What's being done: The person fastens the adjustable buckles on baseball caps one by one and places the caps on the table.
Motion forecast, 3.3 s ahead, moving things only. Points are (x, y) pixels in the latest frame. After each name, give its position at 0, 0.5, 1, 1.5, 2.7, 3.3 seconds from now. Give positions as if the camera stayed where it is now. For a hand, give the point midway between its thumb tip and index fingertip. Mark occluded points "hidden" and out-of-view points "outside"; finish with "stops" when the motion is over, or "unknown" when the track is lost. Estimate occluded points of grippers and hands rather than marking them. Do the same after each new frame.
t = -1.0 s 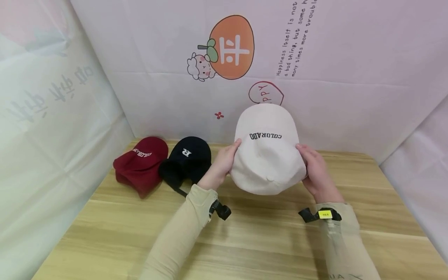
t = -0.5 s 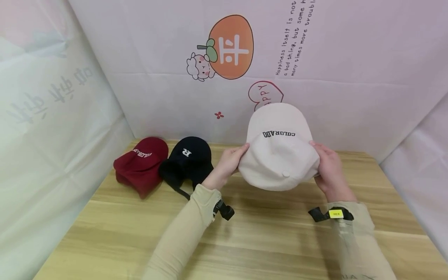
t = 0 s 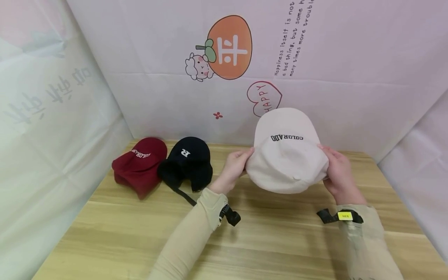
white COLORADO baseball cap: (287, 152) (302, 150) (321, 156) (325, 167) (335, 183) (337, 185)
left hand: (260, 151) (268, 154) (286, 164) (293, 178) (307, 189) (315, 190)
right hand: (320, 148) (335, 148) (353, 155) (355, 160) (365, 183) (366, 180)

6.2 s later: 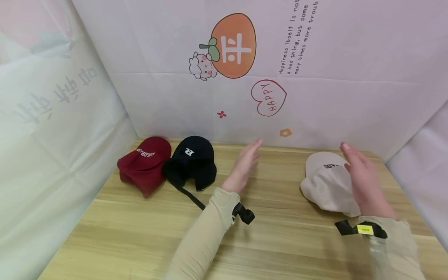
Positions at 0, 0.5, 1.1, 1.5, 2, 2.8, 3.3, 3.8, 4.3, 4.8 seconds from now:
left hand: (265, 140) (251, 131) (233, 121) (219, 113) (197, 109) (170, 119) (163, 131) (165, 141) (170, 145) (173, 150)
right hand: (350, 145) (335, 145) (315, 140) (307, 142) (296, 145) (272, 151) (254, 154) (239, 156) (228, 162) (226, 164)

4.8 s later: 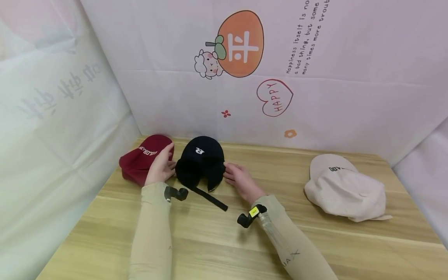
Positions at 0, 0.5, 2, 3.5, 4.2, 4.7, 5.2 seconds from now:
black baseball cap with R logo: (200, 161) (204, 161) (214, 148) (241, 145) (249, 142) (250, 143) (261, 140)
left hand: (176, 149) (180, 151) (198, 148) (216, 142) (222, 137) (227, 141) (232, 144)
right hand: (230, 164) (229, 165) (239, 154) (264, 147) (274, 145) (281, 146) (286, 147)

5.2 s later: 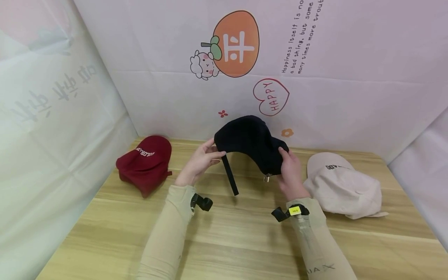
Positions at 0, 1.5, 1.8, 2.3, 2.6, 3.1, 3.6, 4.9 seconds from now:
left hand: (229, 144) (235, 149) (235, 148) (234, 147) (233, 147) (238, 155) (238, 152) (240, 150)
right hand: (283, 146) (288, 152) (285, 155) (279, 162) (284, 162) (286, 160) (284, 160) (280, 162)

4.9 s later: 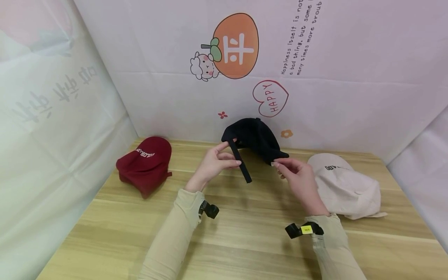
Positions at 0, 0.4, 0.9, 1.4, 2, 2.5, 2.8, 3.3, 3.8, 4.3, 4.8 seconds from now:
left hand: (239, 150) (245, 156) (249, 155) (248, 157) (247, 157) (250, 158) stops
right hand: (279, 163) (278, 164) (277, 162) (276, 162) (274, 161) (271, 160) (270, 160) stops

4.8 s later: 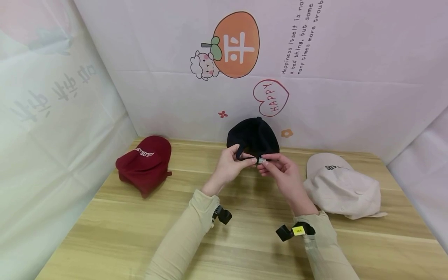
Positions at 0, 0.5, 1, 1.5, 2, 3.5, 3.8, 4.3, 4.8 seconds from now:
left hand: (252, 160) (253, 160) (259, 157) (261, 157) (258, 155) (257, 156) (259, 156) (259, 156) (262, 158)

